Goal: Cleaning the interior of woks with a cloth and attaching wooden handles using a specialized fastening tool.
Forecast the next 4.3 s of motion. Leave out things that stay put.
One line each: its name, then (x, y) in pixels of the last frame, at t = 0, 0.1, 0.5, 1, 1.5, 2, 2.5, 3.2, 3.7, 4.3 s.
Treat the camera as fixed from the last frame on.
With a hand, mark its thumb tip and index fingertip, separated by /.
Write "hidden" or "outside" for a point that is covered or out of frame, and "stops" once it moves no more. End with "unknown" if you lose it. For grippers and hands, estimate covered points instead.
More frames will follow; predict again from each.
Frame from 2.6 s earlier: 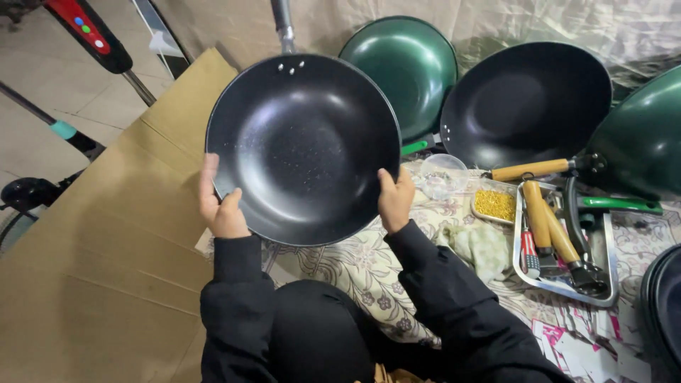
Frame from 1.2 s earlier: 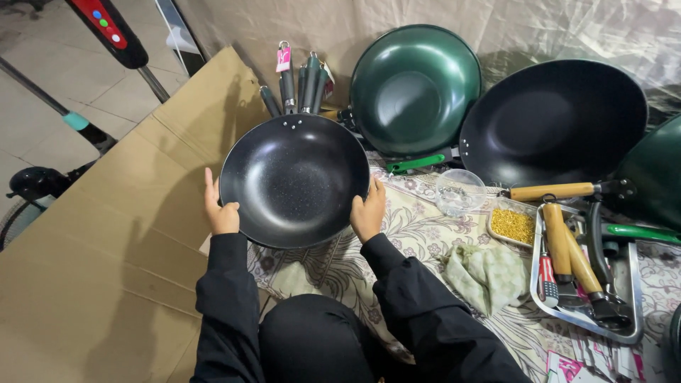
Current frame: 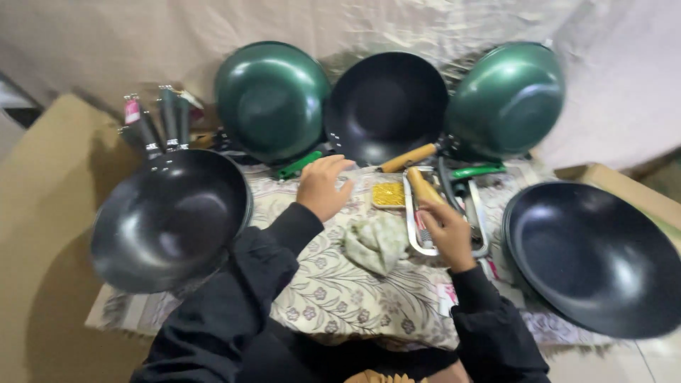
handleless black wok with green exterior: (596, 259) (596, 259) (596, 259) (594, 250) (587, 241) (613, 209) (420, 194) (337, 256) (334, 257) (330, 254)
left hand: (350, 183)/(352, 164) (386, 186)/(386, 172) (496, 227)/(482, 235) (513, 237)/(497, 243) (506, 229)/(491, 233) (500, 213)/(488, 215) (327, 197)/(311, 202) (266, 239)/(257, 233) (258, 235)/(256, 236) (265, 211)/(265, 212)
right hand: (418, 212)/(419, 201) (465, 215)/(466, 204) (607, 252)/(616, 240) (671, 312)/outside (658, 294)/(677, 291) outside (512, 212)/(525, 202) (404, 263)/(412, 270) (401, 223)/(408, 200) (398, 234)/(397, 214)

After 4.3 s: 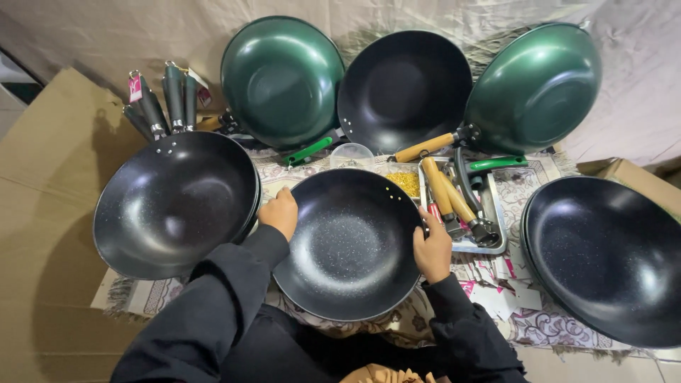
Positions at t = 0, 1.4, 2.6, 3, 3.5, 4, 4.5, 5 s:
handleless black wok with green exterior: (349, 244) (342, 248) (336, 251) (337, 251) (330, 253) stops
wooden handle with black hanging loop: (438, 189) (438, 189) (438, 189) (438, 189) (438, 189) (436, 185) (441, 186) (481, 168)
left hand: (285, 198)/(285, 198) (311, 210)/(311, 183) (313, 215)/(314, 184) (363, 215)/(366, 185) (451, 208)/(448, 188) (464, 202)/(438, 184) (456, 200)/(436, 183) (435, 198)/(437, 177)
right hand: (419, 227)/(420, 208) (420, 236)/(421, 228) (413, 239)/(414, 234) (420, 228)/(420, 232) (445, 214)/(453, 203) (446, 210)/(454, 210) (440, 214)/(454, 211) (460, 195)/(479, 188)

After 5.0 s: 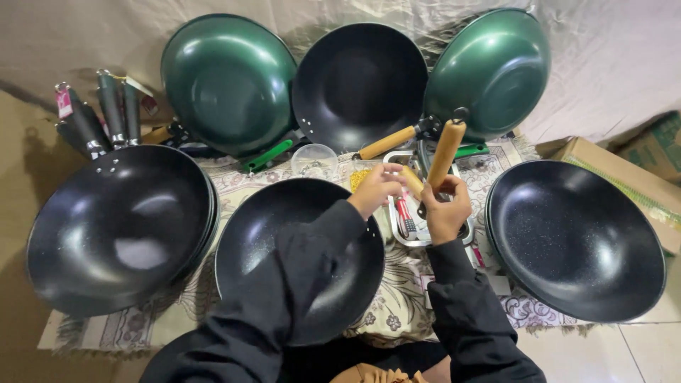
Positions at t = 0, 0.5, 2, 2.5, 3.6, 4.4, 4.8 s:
handleless black wok with green exterior: (300, 260) (300, 260) (300, 260) (302, 258) (299, 245) (311, 269) (285, 266)
wooden handle with black hanging loop: (444, 157) (370, 189) (362, 205) (368, 203) (424, 209) (469, 169) (387, 118)
left hand: (400, 192)/(401, 170) (338, 246)/(331, 216) (316, 243)/(328, 223) (289, 249)/(270, 210) (330, 311)/(322, 318) (279, 263)/(279, 266) (287, 236)/(280, 245)
right hand: (425, 186)/(443, 178) (352, 212)/(371, 199) (333, 227)/(343, 217) (351, 221)/(362, 213) (376, 214)/(384, 209) (396, 171)/(407, 167) (344, 161)/(358, 147)

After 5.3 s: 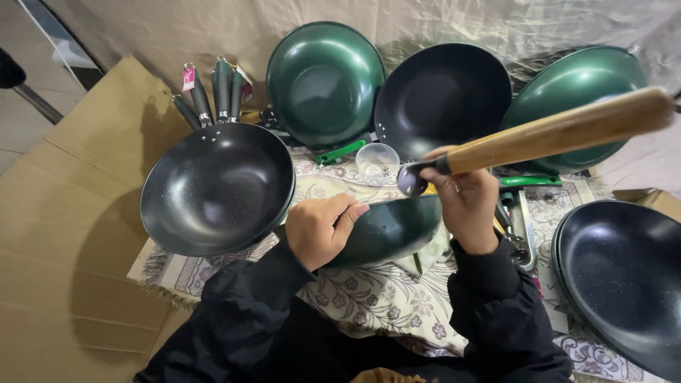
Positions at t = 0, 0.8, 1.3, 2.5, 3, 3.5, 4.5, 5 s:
handleless black wok with green exterior: (367, 232) (357, 234) (357, 237) (360, 246) stops
wooden handle with black hanging loop: (553, 132) (463, 148) (436, 161) (438, 187) (444, 186) (437, 194) (432, 200) (432, 202)
left hand: (363, 205)/(353, 213) (358, 200)/(349, 214) (361, 205)/(351, 219) (366, 228)/(353, 228) (366, 225)/(353, 225) (364, 225)/(357, 227) (368, 232)/(358, 229) (363, 227)/(361, 230)
right hand: (422, 169)/(430, 156) (382, 199)/(383, 199) (381, 207)/(379, 207) (383, 222)/(383, 220) (374, 227)/(378, 221) (382, 225)/(382, 221) (378, 229)/(383, 226) (376, 231)/(381, 227)

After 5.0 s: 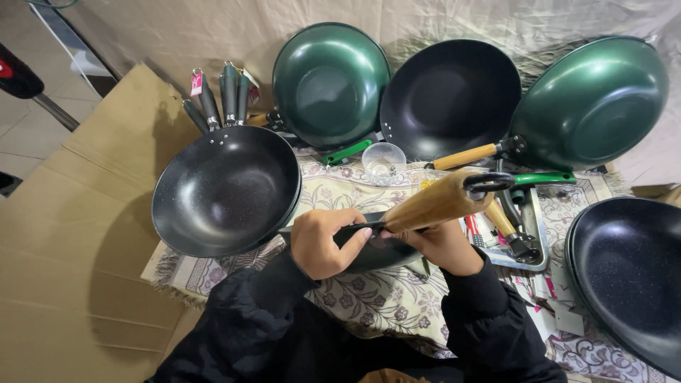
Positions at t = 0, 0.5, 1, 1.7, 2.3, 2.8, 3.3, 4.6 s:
wooden handle with black hanging loop: (436, 202) (438, 205) (438, 204) (436, 206) (433, 209) (423, 211) (412, 196) (401, 202)
left hand: (366, 228)/(364, 231) (366, 228)/(364, 232) (367, 226)/(363, 230) (368, 231)/(362, 231) (374, 237)/(363, 236) (375, 240)/(355, 240) (373, 229)/(351, 238) (369, 230)/(351, 237)
right hand: (380, 232)/(385, 227) (380, 230)/(388, 227) (382, 233)/(391, 225) (378, 234)/(391, 229) (386, 235)/(395, 222) (386, 231)/(398, 213) (408, 221)/(406, 205) (377, 227)/(394, 201)

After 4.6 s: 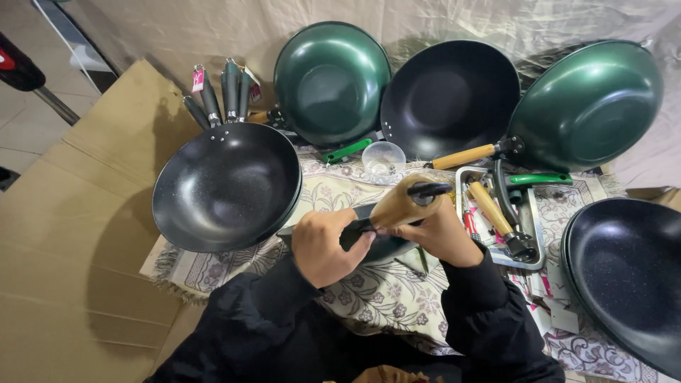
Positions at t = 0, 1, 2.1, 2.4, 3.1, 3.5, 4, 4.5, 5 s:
handleless black wok with green exterior: (362, 238) (362, 237) (366, 231) (366, 225) (359, 214) (363, 210) stops
wooden handle with black hanging loop: (404, 202) (392, 204) (379, 195) (369, 187) (316, 171) (323, 168) (334, 167) stops
small clear plastic cup of fasteners: (383, 160) (383, 160) (383, 160) (383, 160) (388, 159) (419, 167) (432, 220) stops
left hand: (372, 230)/(354, 236) (367, 229)/(351, 239) (360, 227)/(344, 236) (356, 223)/(343, 229) (342, 211)/(329, 221) (344, 213)/(331, 221) stops
right hand: (380, 227)/(397, 201) (370, 229)/(379, 211) (421, 178)/(426, 168) (426, 173)/(427, 169) (397, 187)/(395, 174) (420, 189)/(418, 188) (436, 242)/(433, 239) (432, 221)/(430, 216) (426, 228)/(422, 225)

